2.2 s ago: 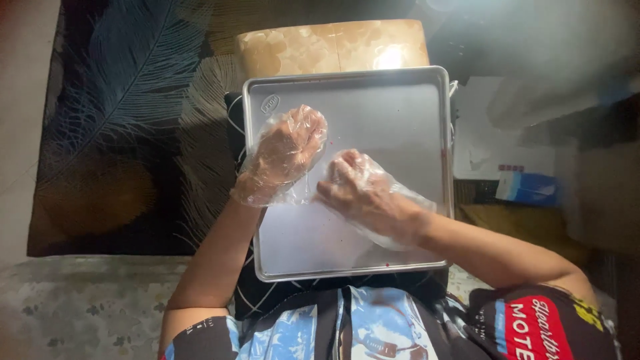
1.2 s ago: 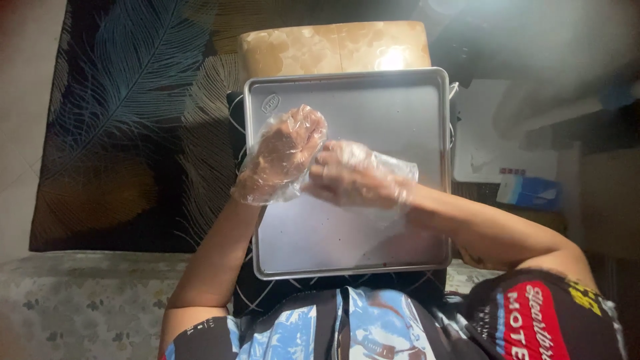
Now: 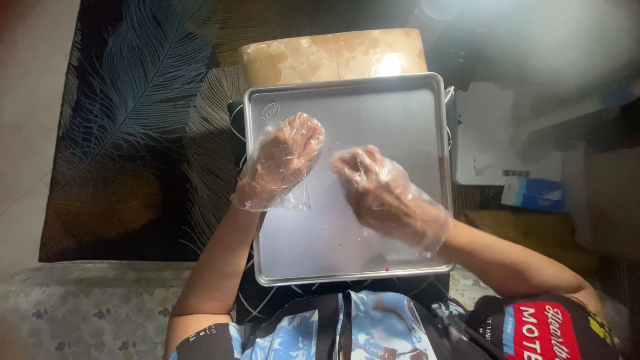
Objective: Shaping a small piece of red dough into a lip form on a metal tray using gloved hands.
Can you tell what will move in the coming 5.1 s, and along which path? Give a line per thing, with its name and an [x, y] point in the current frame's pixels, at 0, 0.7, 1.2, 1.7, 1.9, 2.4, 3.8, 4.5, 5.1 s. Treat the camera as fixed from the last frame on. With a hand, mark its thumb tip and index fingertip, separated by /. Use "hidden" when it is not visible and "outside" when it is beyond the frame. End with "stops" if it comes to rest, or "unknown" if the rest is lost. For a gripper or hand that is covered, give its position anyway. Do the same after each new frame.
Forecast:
lump of red dough: hidden [329, 180] [329, 185] [329, 189] [329, 187] [329, 180] hidden hidden [341, 204]
left hand: [322, 138]/[318, 143] [319, 140]/[316, 144] [318, 137]/[316, 139] [321, 141]/[316, 139] [332, 156]/[320, 142] [322, 139]/[320, 138] [308, 136]/[316, 129] [321, 135]/[319, 135] [318, 130]/[319, 124]
right hand: [348, 179]/[332, 169] [313, 204]/[322, 185] [315, 196]/[320, 190] [312, 229]/[312, 201] [299, 219]/[301, 200] [323, 207]/[316, 194] [318, 196]/[315, 190] [309, 209]/[320, 199] [338, 208]/[334, 200]

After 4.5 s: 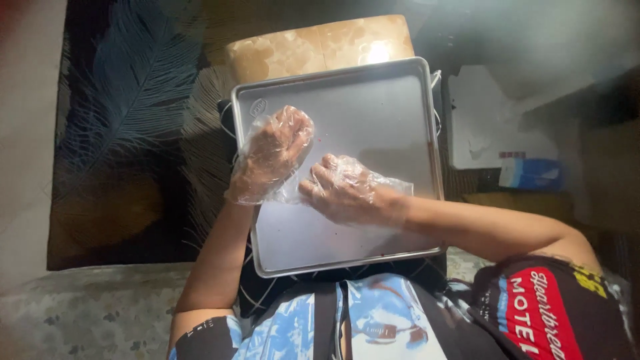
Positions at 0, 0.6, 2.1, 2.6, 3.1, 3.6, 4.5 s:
lump of red dough: hidden [332, 197] [328, 182] [328, 178] [328, 174] [328, 169] [325, 178]
right hand: [302, 204]/[313, 194] [329, 200]/[325, 193] [313, 179]/[313, 182] [312, 176]/[321, 177] [319, 187]/[324, 178] [320, 175]/[306, 167] [307, 173]/[304, 175]

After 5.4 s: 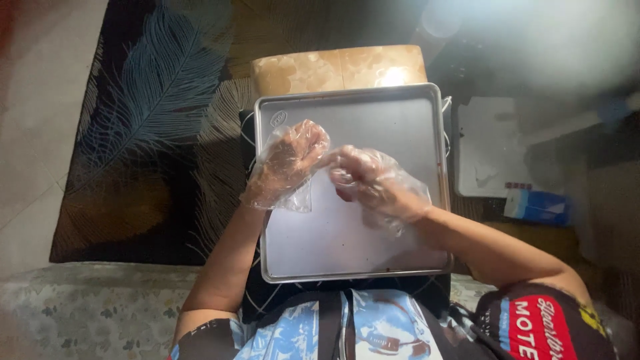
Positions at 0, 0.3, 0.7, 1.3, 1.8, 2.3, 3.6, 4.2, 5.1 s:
left hand: [306, 145]/[324, 137] [308, 144]/[326, 135] [307, 143]/[324, 134] [308, 144]/[325, 134] [320, 144]/[326, 137] [326, 145]/[323, 141] [328, 145]/[322, 145] [322, 144]/[323, 140] [308, 142]/[322, 135]
right hand: [332, 184]/[333, 182] [345, 194]/[346, 195] [320, 178]/[324, 169] [339, 201]/[338, 197] [323, 176]/[338, 182] [344, 191]/[348, 195] [306, 200]/[321, 184] [325, 192]/[322, 186] [316, 192]/[328, 189]

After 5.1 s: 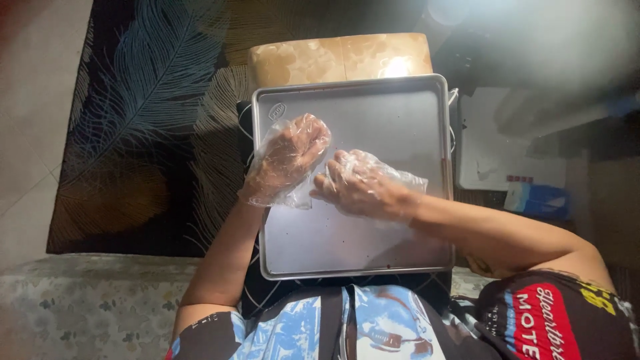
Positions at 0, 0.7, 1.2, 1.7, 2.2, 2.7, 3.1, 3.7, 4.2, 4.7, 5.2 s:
lump of red dough: hidden [336, 206] [326, 188] [318, 193] [346, 188] [343, 181] [340, 176] [320, 185] [325, 181] [330, 178] [339, 180]
left hand: [307, 139]/[321, 132] [303, 134]/[317, 127] [328, 139]/[322, 143] [326, 141]/[321, 145] [320, 141]/[323, 140] [302, 138]/[319, 134] [332, 137]/[325, 143] [316, 138]/[324, 126] [323, 136]/[329, 120] [322, 125]/[314, 100] [406, 221]/[397, 202]
right hand: [315, 191]/[327, 187] [317, 230]/[319, 198] [298, 210]/[313, 178] [301, 218]/[305, 200] [325, 197]/[326, 195] [339, 175]/[334, 186] [332, 202]/[325, 187] [300, 196]/[317, 195] [332, 201]/[333, 202] [312, 189]/[328, 182] [388, 127]/[352, 113]

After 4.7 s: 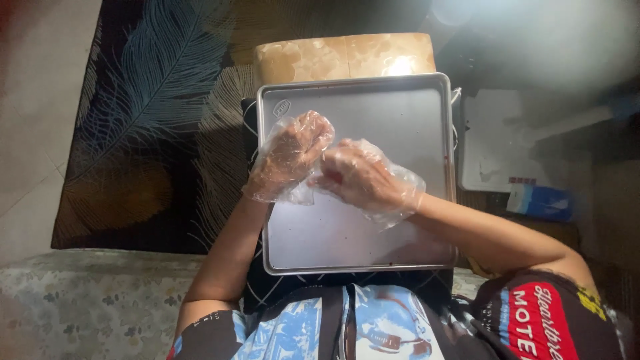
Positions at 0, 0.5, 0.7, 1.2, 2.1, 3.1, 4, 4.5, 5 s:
left hand: [327, 124]/[321, 99] [408, 220]/[399, 201] [373, 199]/[362, 196] [283, 182]/[310, 142] [310, 139]/[335, 142] [293, 177]/[313, 141] [294, 132]/[331, 137] [326, 145]/[326, 137] [333, 143]/[327, 136]
right hand: [316, 187]/[332, 181] [392, 125]/[357, 111] [339, 165]/[333, 144] [319, 188]/[303, 190] [346, 167]/[331, 164] [325, 184]/[317, 181] [335, 191]/[321, 188] [328, 199]/[342, 173] [318, 186]/[329, 184]

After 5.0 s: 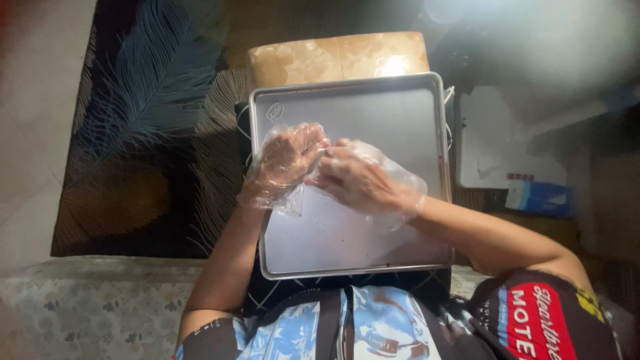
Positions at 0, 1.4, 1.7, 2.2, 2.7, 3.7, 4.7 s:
lump of red dough: [333, 180] hidden [321, 187] [328, 185] [333, 179] [338, 175] [339, 172]
left hand: [326, 141]/[318, 134] [331, 155]/[325, 151] [316, 155]/[320, 148] [279, 134]/[309, 133] [312, 140]/[311, 132] [320, 149]/[316, 143] [308, 144]/[313, 136]
right hand: [311, 185]/[322, 181] [311, 203]/[323, 186] [301, 195]/[305, 181] [336, 197]/[313, 192] [308, 193]/[314, 187] [311, 191]/[330, 184] [318, 195]/[329, 183]

